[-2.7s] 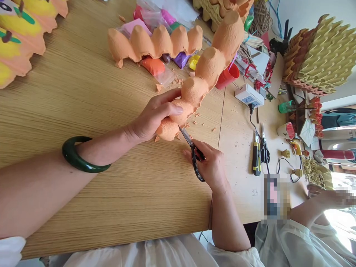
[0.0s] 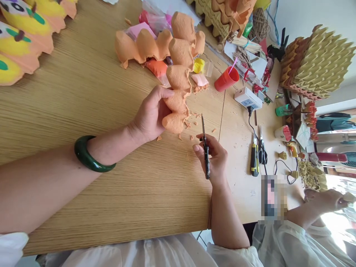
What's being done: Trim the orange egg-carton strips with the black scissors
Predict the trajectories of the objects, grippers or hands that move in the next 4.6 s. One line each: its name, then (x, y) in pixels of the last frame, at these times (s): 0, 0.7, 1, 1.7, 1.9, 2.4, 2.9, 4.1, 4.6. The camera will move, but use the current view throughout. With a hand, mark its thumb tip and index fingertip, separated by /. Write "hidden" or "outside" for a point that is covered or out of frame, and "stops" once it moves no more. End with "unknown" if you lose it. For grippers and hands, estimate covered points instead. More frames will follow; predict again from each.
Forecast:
orange egg-carton strip: (179, 78) (184, 94) (180, 95) (183, 95) (188, 98) (188, 98) (180, 84) stops
left hand: (171, 89)/(182, 92) (184, 109)/(194, 108) (186, 111)/(199, 108) (188, 114)/(197, 109) (191, 118)/(198, 112) (192, 118)/(200, 113) (189, 107)/(187, 95) (188, 115)/(186, 98) (190, 108)/(189, 100)
right hand: (193, 145)/(196, 139) (190, 155)/(192, 151) (188, 156)/(190, 143) (187, 148)/(191, 145) (185, 152)/(193, 143) (186, 153)/(191, 147) (191, 144)/(199, 137) (189, 144)/(194, 140) (192, 143)/(195, 142)

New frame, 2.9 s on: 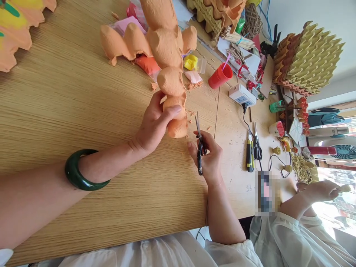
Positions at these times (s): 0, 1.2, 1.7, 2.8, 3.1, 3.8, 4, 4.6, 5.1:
orange egg-carton strip: (171, 80) (168, 80) (169, 80) (194, 122) (199, 131) (198, 137) (197, 137) (197, 142) (197, 140)
black scissors: (200, 142) (194, 142) (199, 143) (202, 163) (198, 164) (192, 166) (192, 166) (191, 168) (190, 168)
left hand: (181, 104)/(179, 92) (181, 113)/(178, 95) (182, 105)/(181, 97) unknown
right hand: (186, 143)/(193, 135) (183, 142)/(189, 138) (187, 141)/(190, 140) (198, 175)/(193, 168) (190, 177)/(189, 171) (183, 178)/(189, 180) (187, 181)/(187, 176) (185, 190)/(184, 176) (189, 191)/(183, 173)

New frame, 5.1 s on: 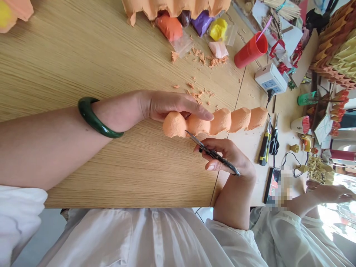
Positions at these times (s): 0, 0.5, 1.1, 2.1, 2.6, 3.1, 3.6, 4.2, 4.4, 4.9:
orange egg-carton strip: (220, 121) (220, 118) (219, 119) (221, 118) (221, 119) (227, 93) (216, 46) (228, 79) (230, 81) (223, 89)
black scissors: (207, 150) (203, 147) (203, 148) (201, 147) (201, 147) (209, 143) (221, 132) (237, 126) (236, 125) (233, 126)
left hand: (218, 119)/(211, 131) (210, 116)/(207, 127) (210, 117)/(205, 127) (214, 116)/(208, 130) (212, 117)/(207, 130) (215, 98)/(216, 114) (206, 64)/(215, 71) (218, 105)/(222, 95) (219, 107)/(222, 97) (213, 104)/(222, 106)
right hand: (206, 171)/(197, 155) (198, 167)/(196, 154) (193, 164)/(197, 155) (194, 172)/(193, 154) (190, 169)/(193, 154) (209, 169)/(194, 146) (210, 142)/(207, 132) (214, 122)/(225, 113) (214, 121)/(223, 115) (210, 124)/(220, 116)

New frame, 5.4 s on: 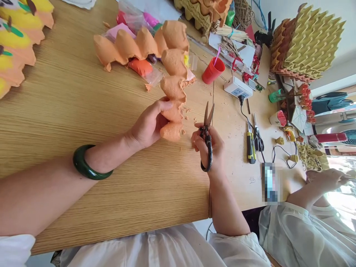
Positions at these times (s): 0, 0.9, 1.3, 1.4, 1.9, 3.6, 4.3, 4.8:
orange egg-carton strip: (173, 88) (166, 94) (167, 96) (168, 96) (171, 98) (167, 96) stops
black scissors: (206, 133) (188, 140) stops
left hand: (173, 101)/(182, 101) (170, 103)/(180, 106) (169, 104)/(180, 107) (170, 103)/(179, 107) (174, 106)/(178, 114) (169, 102)/(181, 113) (170, 105)/(181, 109) (170, 103)/(181, 113)
right hand: (194, 135)/(196, 127) (184, 141)/(181, 138) (184, 140)/(182, 138) (184, 140)/(181, 138) (184, 139)/(182, 139) (186, 144)/(184, 156) (185, 145)/(181, 150) (181, 147)/(181, 150)

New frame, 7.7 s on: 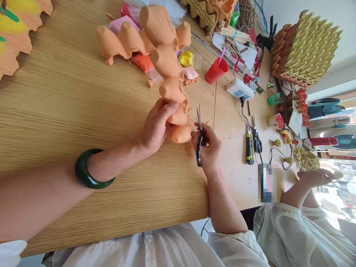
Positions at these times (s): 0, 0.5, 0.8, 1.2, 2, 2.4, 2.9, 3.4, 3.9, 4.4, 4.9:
orange egg-carton strip: (172, 89) (172, 90) (175, 92) (178, 93) (175, 95) (175, 97) (177, 97) (171, 93) (165, 85) (165, 87) (165, 90)
black scissors: (200, 136) (207, 133) (205, 132) (209, 132) (198, 134) (190, 139) (191, 140) (201, 137) (197, 142) (196, 141) (195, 140)
left hand: (177, 101)/(179, 104) (179, 99)/(177, 109) (178, 99)/(174, 111) (181, 102)/(180, 111) (176, 103)/(187, 105) (178, 105)/(183, 110) (179, 100)/(184, 109) (175, 96)/(181, 102) (180, 99)/(175, 85) (181, 101)/(175, 91) (177, 98)/(178, 96)
right hand: (191, 132)/(194, 126) (195, 133)/(197, 123) (194, 132)/(195, 123) (197, 131)/(197, 122) (193, 135)/(191, 127) (186, 139)/(184, 130) (187, 140)/(186, 131) (188, 135)/(191, 130) (194, 142)/(188, 152) (188, 139)/(197, 155) (187, 140)/(190, 151)

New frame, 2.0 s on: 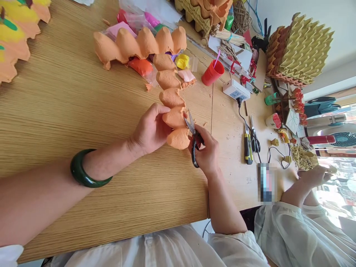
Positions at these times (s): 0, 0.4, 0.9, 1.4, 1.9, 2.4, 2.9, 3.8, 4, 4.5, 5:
orange egg-carton strip: (171, 98) (171, 99) (173, 99) (167, 95) (161, 88) (161, 90) (161, 93) (172, 103) (172, 101) (162, 88) (161, 87)
black scissors: (195, 135) (187, 140) (188, 141) (198, 138) (194, 144) (193, 143) (192, 141) (194, 141) (194, 141) (197, 141) (194, 144)
left hand: (173, 106)/(183, 107) (174, 107)/(180, 113) (175, 102)/(180, 111) (171, 98)/(177, 105) (176, 101)/(171, 88) (177, 103)/(171, 93) (174, 100)/(174, 98) (181, 107)/(187, 112) (179, 105)/(188, 108) (178, 101)/(173, 96) (182, 110)/(170, 92)
right hand: (190, 136)/(188, 128) (183, 141)/(182, 132) (185, 141)/(184, 133) (185, 136)/(188, 131) (191, 143)/(186, 153) (184, 141)/(195, 156) (184, 141)/(188, 152) (183, 143)/(186, 151) (182, 143)/(189, 152) (186, 142)/(187, 148) (184, 144)/(195, 158)

